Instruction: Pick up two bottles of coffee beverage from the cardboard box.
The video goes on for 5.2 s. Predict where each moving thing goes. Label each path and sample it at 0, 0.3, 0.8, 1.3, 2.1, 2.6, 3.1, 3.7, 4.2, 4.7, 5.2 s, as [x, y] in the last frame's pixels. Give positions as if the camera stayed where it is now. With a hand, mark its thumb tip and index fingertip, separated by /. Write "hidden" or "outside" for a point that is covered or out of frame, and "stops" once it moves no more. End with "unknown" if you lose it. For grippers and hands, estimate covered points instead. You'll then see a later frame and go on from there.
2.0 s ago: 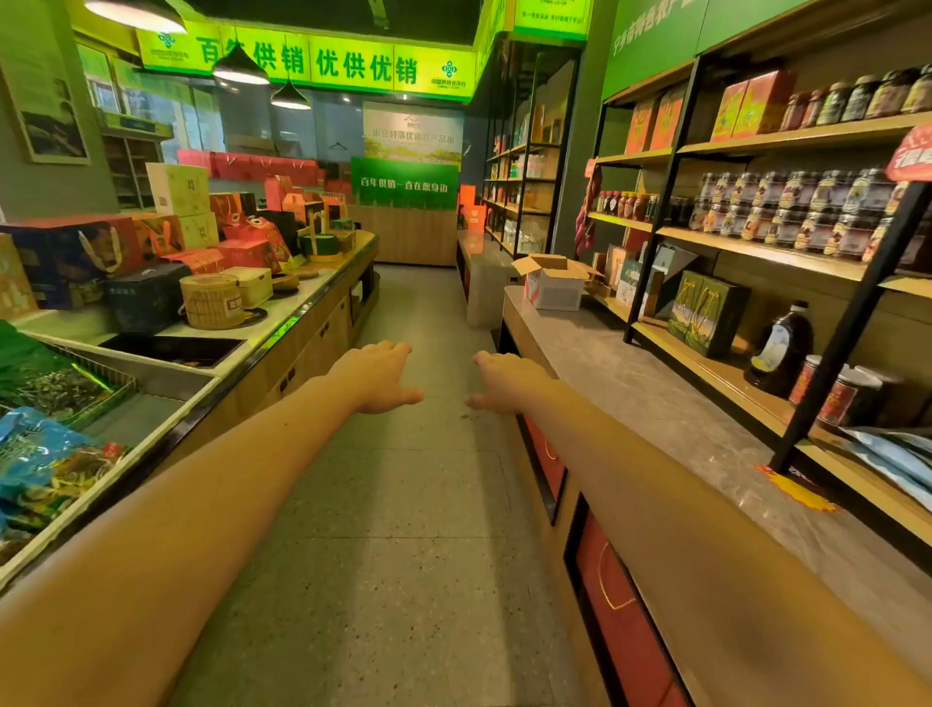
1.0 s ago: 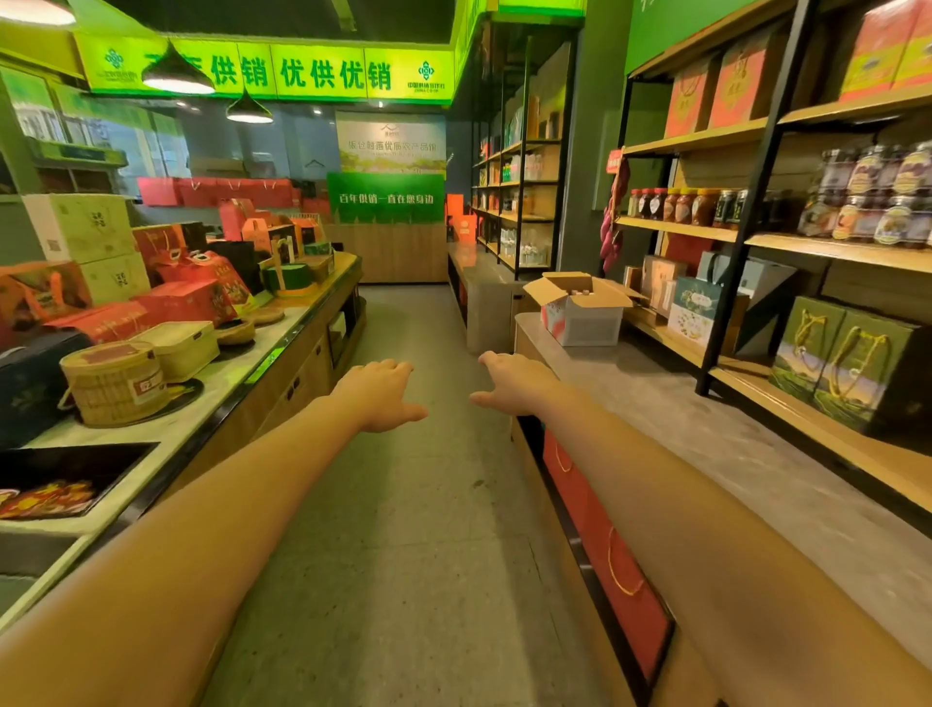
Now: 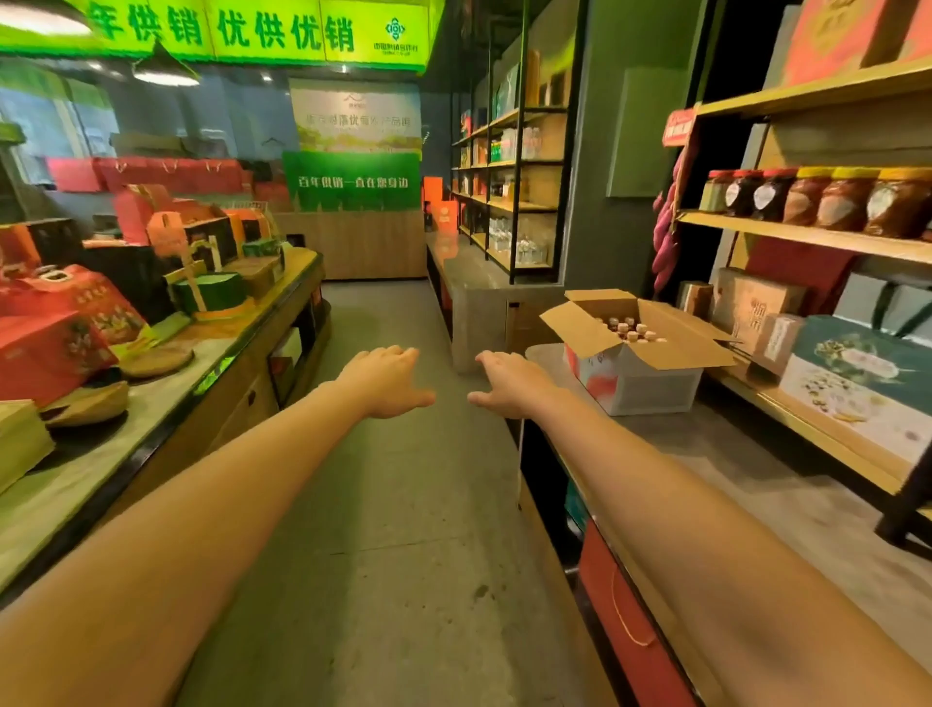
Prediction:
brown Nescafe coffee bottle with white cap: hidden hidden hidden hidden hidden hidden [640, 338] [641, 345] [640, 340] [631, 277] [563, 219]
brown Nescafe coffee bottle with white cap: hidden hidden hidden hidden hidden [648, 344] [648, 344] [648, 352] [648, 347] [645, 282] [577, 218]
left hand: [436, 393]/[416, 345] [459, 336]/[443, 310] [489, 281]/[477, 264] [511, 260]/[507, 246] [607, 273]/[612, 264] [640, 320]/[654, 314] [640, 339]/[644, 338] [636, 345]/[643, 344] [640, 339]/[648, 339] [640, 269]/[644, 270] [567, 204]/[571, 206]
right hand: [467, 394]/[478, 356] [482, 338]/[490, 310] [505, 288]/[510, 270] [529, 268]/[538, 255] [620, 287]/[635, 278] [653, 316]/[664, 314] [646, 338]/[658, 339] [640, 349]/[655, 354] [640, 343]/[658, 347] [645, 272]/[657, 273] [577, 209]/[577, 207]

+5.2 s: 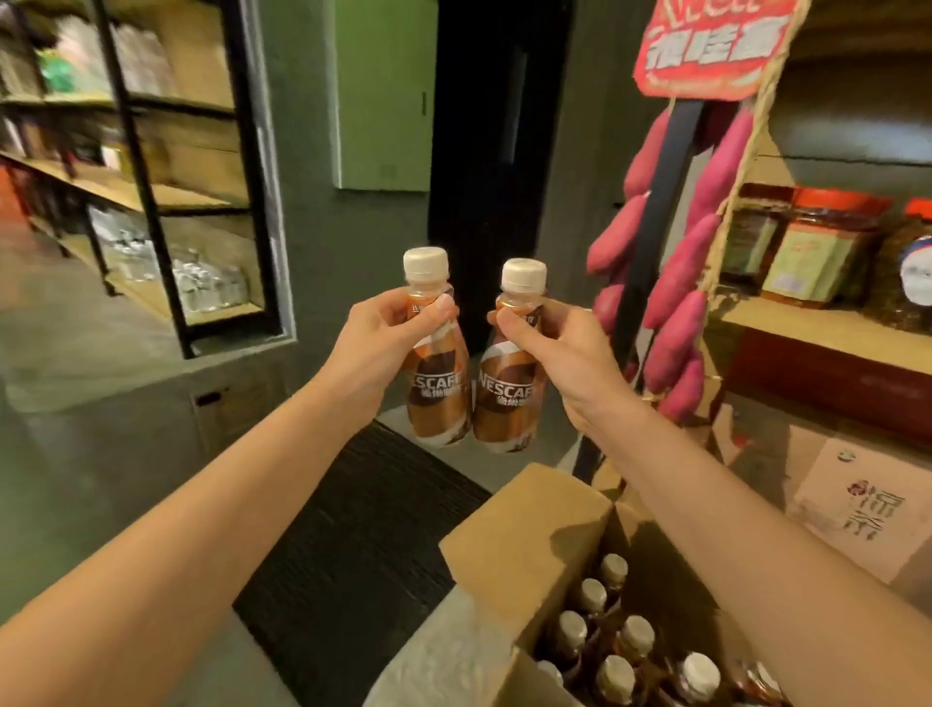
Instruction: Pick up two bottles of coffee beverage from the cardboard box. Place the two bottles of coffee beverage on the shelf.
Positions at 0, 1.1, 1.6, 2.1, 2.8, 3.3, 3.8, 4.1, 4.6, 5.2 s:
brown Nescafe coffee bottle with white cap: [434, 354] outside outside outside outside [56, 164] [102, 165] [119, 166] [130, 168] [143, 171]
brown Nescafe coffee bottle with white cap: [511, 360] outside outside outside outside [77, 170] [107, 166] [124, 167] [137, 169] [150, 174]
left hand: [450, 298]/[453, 296] outside outside outside outside [51, 147]/[64, 150] [96, 147]/[107, 151] [114, 151]/[125, 153] [122, 153]/[137, 154] [130, 184]/[148, 186]
right hand: [496, 316]/[493, 308] outside outside outside outside [69, 154]/[76, 155] [100, 151]/[110, 153] [117, 153]/[127, 155] [126, 154]/[145, 155] [138, 186]/[154, 194]

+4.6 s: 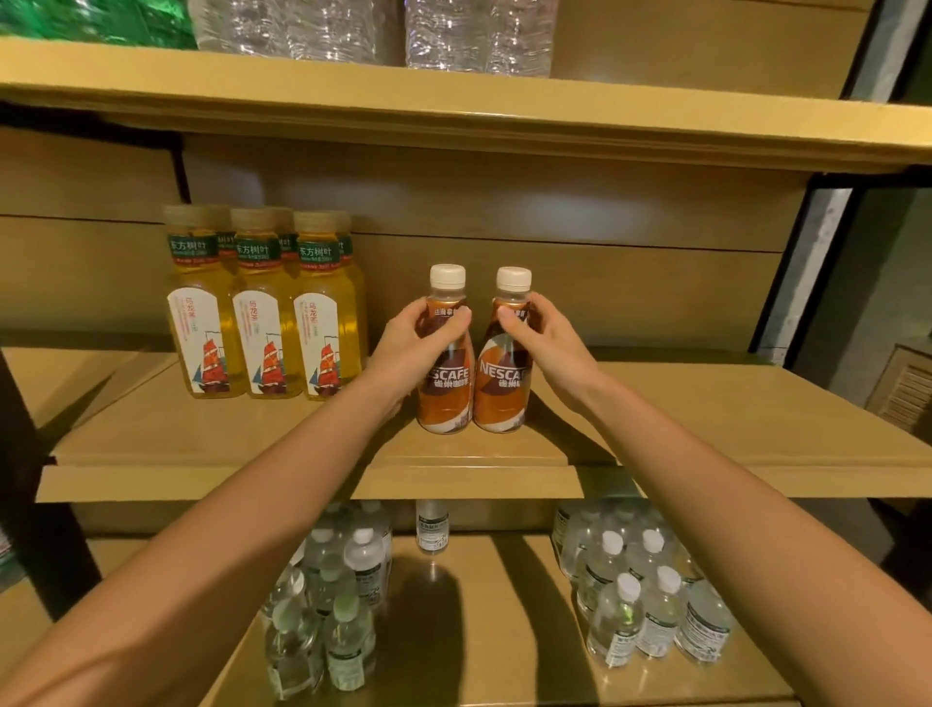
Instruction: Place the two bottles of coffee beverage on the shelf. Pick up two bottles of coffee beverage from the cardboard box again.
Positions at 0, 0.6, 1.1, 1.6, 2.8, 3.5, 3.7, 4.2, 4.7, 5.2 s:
brown Nescafe coffee bottle with white cap: [446, 354] [445, 350] [444, 328] [446, 324] hidden hidden hidden hidden hidden hidden
brown Nescafe coffee bottle with white cap: [504, 354] [503, 352] [493, 329] [494, 326] hidden hidden hidden hidden hidden hidden
left hand: [466, 311]/[444, 299] [464, 414]/[423, 391] [459, 380]/[424, 364] [458, 373]/[417, 356] unknown
right hand: [495, 313]/[505, 297] [490, 407]/[514, 412] [482, 377]/[500, 379] [494, 373]/[528, 366] unknown

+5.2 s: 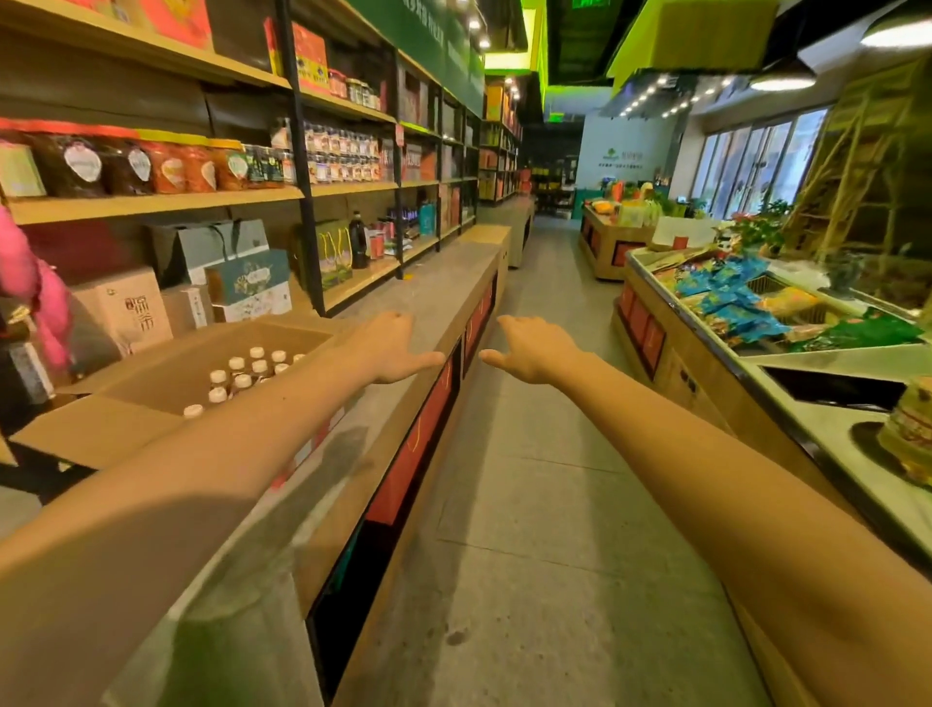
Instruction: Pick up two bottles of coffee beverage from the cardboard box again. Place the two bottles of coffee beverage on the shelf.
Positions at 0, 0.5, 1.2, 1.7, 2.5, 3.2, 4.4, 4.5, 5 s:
brown Nescafe coffee bottle with white cap: hidden hidden [228, 378] [228, 378] [224, 396] [214, 377] [155, 280] [164, 281] [298, 416]
brown Nescafe coffee bottle with white cap: hidden hidden [245, 366] [245, 366] [240, 392] [230, 380] [154, 275] [156, 281] [235, 381]
left hand: [445, 354]/[410, 317] [404, 282]/[379, 262] [278, 309]/[239, 295] [233, 353]/[199, 350] [233, 393]/[219, 394] [225, 378]/[218, 372] [125, 246]/[85, 250] [134, 251]/[101, 254] [264, 348]/[225, 376]
right hand: [478, 353]/[503, 325] [419, 280]/[430, 263] [284, 313]/[276, 307] [240, 355]/[233, 352] [243, 390]/[233, 390] [230, 378]/[221, 381] [128, 247]/[99, 252] [131, 256]/[101, 261] [226, 338]/[204, 355]

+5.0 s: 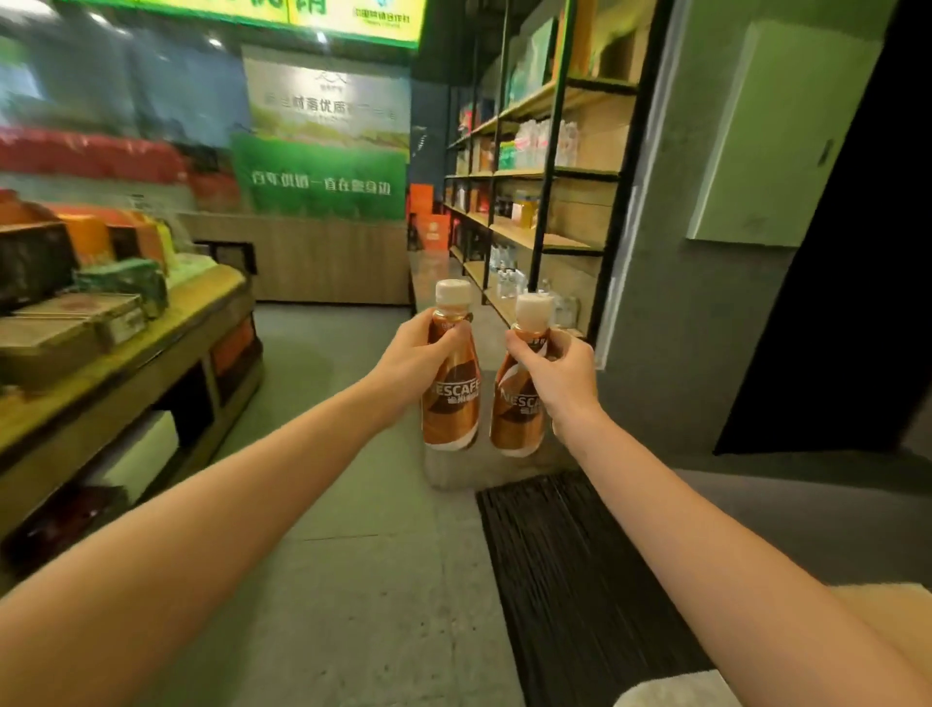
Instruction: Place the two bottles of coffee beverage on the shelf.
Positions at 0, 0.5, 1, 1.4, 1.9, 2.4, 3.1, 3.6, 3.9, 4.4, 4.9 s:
brown Nescafe coffee bottle with white cap: [451, 370] [262, 289] [286, 248] [317, 228] [344, 214] [397, 214] [465, 213] [497, 210] [506, 213] [519, 214] [521, 215]
brown Nescafe coffee bottle with white cap: [521, 379] [317, 294] [326, 251] [348, 235] [368, 221] [415, 219] [480, 217] [503, 213] [511, 215] [523, 216] [527, 217]
left hand: [468, 325]/[468, 322] [270, 253]/[275, 250] [293, 225]/[294, 225] [321, 209]/[321, 209] [349, 200]/[352, 200] [401, 204]/[404, 204] [471, 204]/[476, 205] [502, 202]/[510, 202] [513, 204]/[520, 204] [525, 208]/[532, 207] [517, 224]/[528, 229]
right hand: [504, 331]/[513, 338] [301, 257]/[312, 260] [316, 228]/[321, 232] [340, 216]/[345, 218] [363, 204]/[369, 208] [412, 206]/[417, 211] [481, 207]/[485, 209] [508, 205]/[512, 208] [516, 206]/[521, 208] [528, 209]/[533, 210] [522, 228]/[532, 231]

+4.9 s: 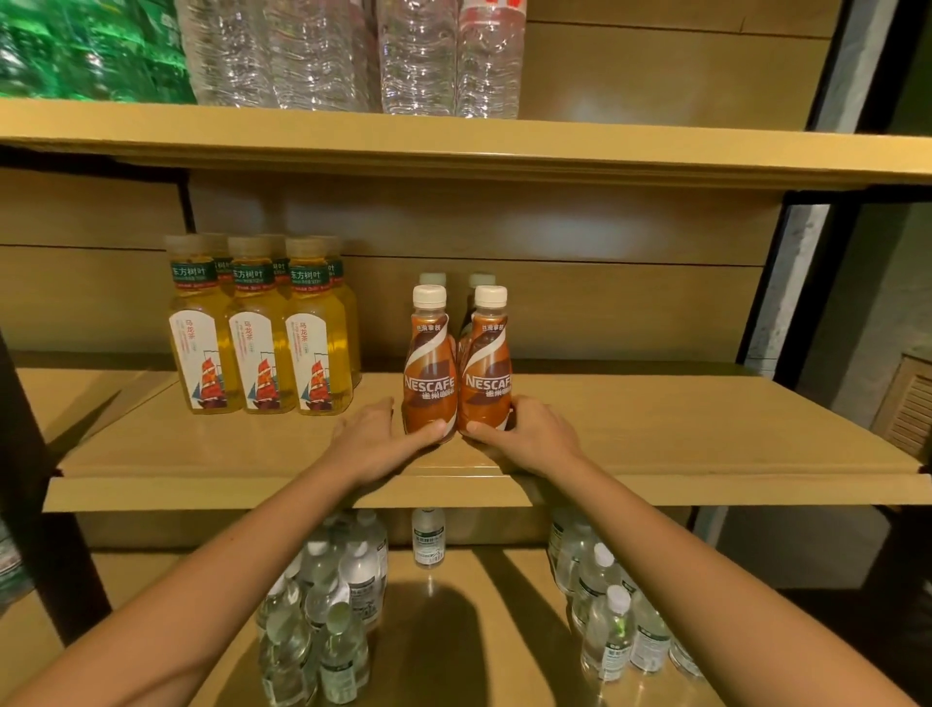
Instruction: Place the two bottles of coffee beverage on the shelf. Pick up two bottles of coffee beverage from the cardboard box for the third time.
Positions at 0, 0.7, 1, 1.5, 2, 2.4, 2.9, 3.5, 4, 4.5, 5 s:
left hand: [455, 420]/[412, 404] [446, 403]/[407, 380] [454, 398]/[403, 378] [546, 459]/[515, 382] outside unknown
right hand: [463, 421]/[492, 410] [462, 401]/[499, 398] [463, 402]/[511, 382] [590, 455]/[620, 408] outside unknown

